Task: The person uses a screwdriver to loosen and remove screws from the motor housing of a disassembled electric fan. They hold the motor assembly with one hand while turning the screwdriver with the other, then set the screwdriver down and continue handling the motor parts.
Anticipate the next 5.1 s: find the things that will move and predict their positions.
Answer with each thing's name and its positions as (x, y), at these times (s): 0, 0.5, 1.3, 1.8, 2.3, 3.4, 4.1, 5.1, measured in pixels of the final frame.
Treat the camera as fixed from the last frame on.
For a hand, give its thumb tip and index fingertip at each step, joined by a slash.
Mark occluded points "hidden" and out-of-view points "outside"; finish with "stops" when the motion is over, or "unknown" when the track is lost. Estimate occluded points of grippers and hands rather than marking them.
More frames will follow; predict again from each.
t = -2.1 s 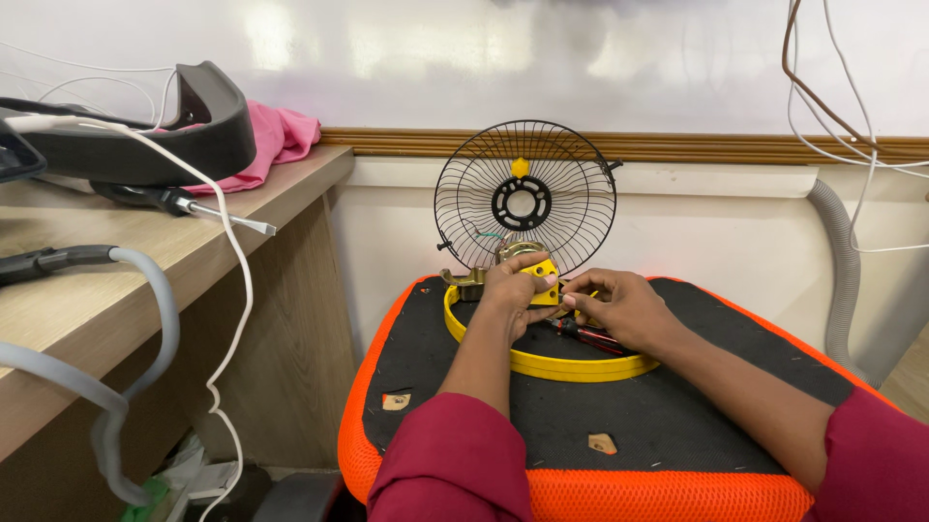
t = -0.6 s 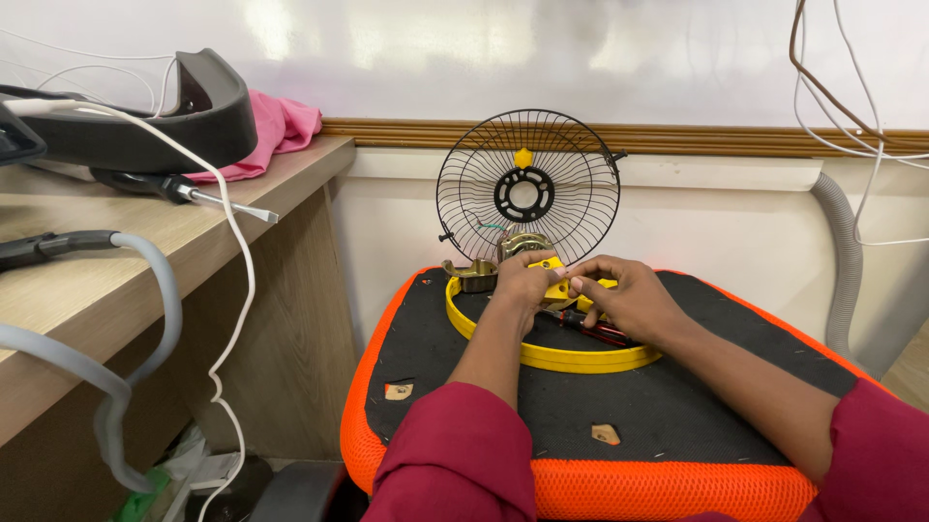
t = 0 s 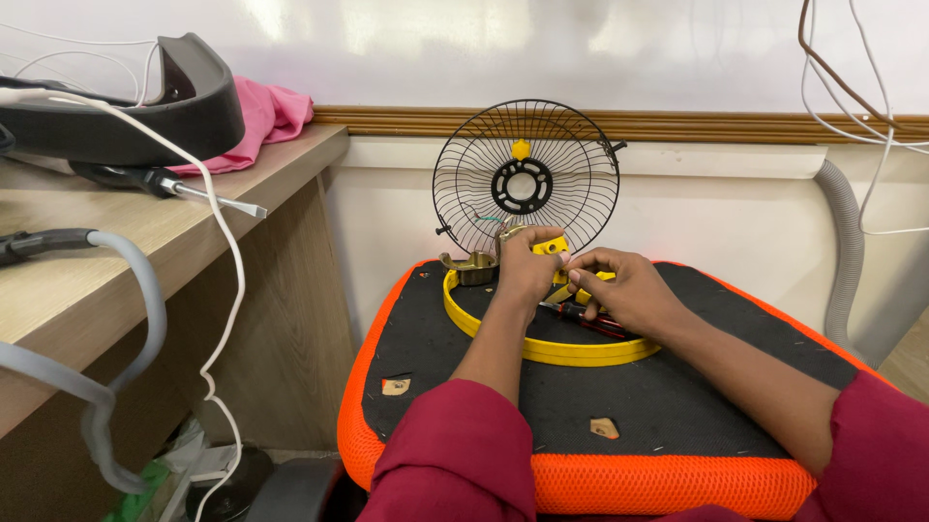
red and black screwdriver: (582, 318) (582, 318) (582, 318) (572, 304) (578, 290) (602, 257) (606, 250) (615, 245)
small yellow plastic housing with holes: (553, 258) (555, 261) (551, 262) (526, 254) (516, 254) (515, 270) (515, 271) (519, 278)
left hand: (568, 255)/(562, 232) (570, 259)/(565, 238) (565, 258)/(558, 240) (542, 242)/(519, 230) (539, 250)/(511, 236) (531, 265)/(504, 251) (530, 270)/(507, 252) (523, 263)/(511, 256)
right hand: (574, 275)/(568, 272) (572, 278)/(567, 275) (568, 277)/(571, 277) (576, 316)/(586, 293) (590, 295)/(591, 290) (638, 226)/(651, 211) (656, 218)/(668, 211) (674, 213)/(686, 210)

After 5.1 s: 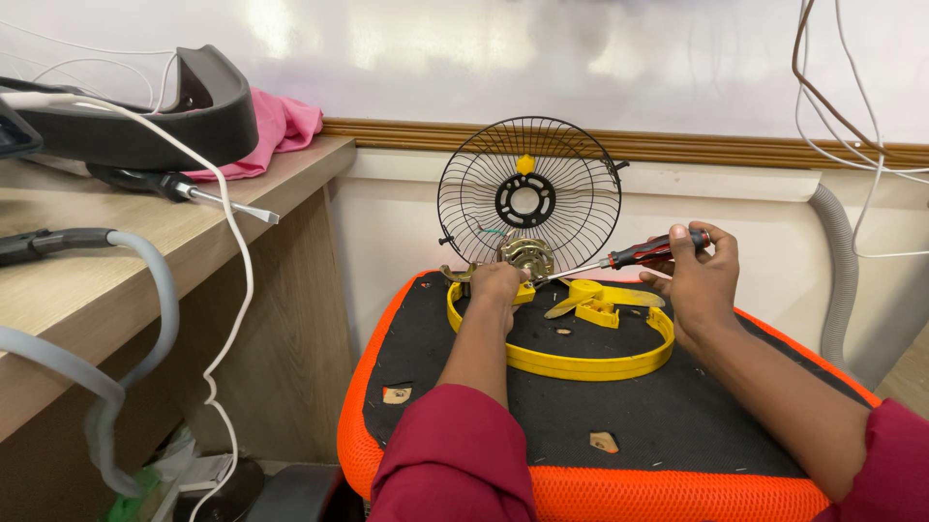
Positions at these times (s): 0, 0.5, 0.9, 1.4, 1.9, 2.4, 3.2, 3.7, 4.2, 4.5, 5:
red and black screwdriver: (621, 258) (621, 258) (618, 260) (614, 259) (613, 255) (607, 257) (599, 260) (589, 264) (576, 284) (571, 296) (570, 292)
small yellow plastic housing with holes: (523, 289) (518, 290) (522, 290) (522, 293) (523, 293) (519, 291) (515, 267) (501, 255) (495, 262) stops
left hand: (528, 274)/(516, 266) (513, 283)/(511, 269) (518, 284)/(513, 269) (514, 279)/(515, 270) (512, 274)/(510, 267) (513, 280)/(513, 271) (518, 278)/(510, 256) (508, 260)/(496, 243) (501, 264)/(496, 252) (502, 269)/(496, 255) (498, 261)/(494, 253)
right hand: (679, 228)/(691, 226) (677, 227)/(688, 223) (671, 227)/(682, 223) (662, 227)/(677, 218) (655, 225)/(672, 211) (647, 229)/(663, 209) (632, 249)/(657, 223) (620, 246)/(630, 255) (600, 276)/(607, 292) (592, 302)/(593, 292) (593, 303)/(599, 292)

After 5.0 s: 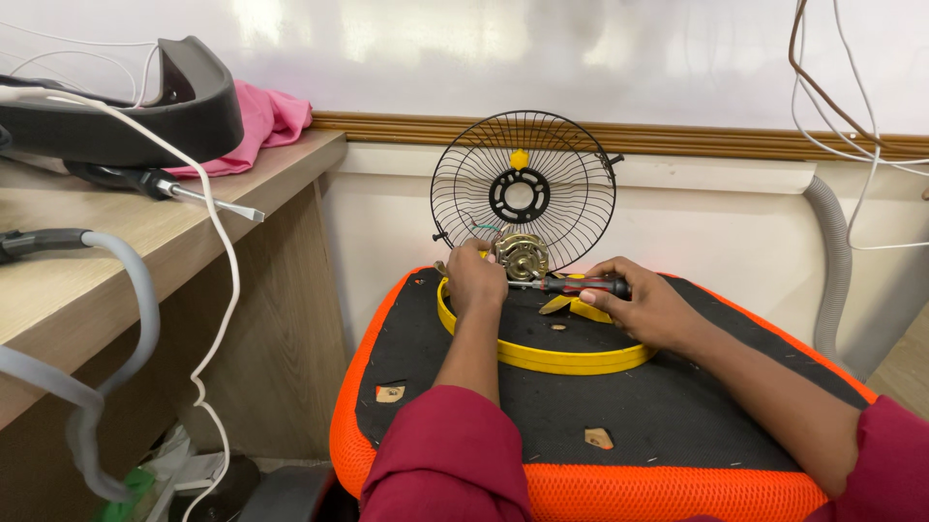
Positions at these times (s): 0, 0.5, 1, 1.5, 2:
right hand: (586, 296)/(592, 286) (586, 294)/(588, 285) (586, 297)/(592, 276) (592, 278)/(600, 267) (590, 274)/(599, 289)

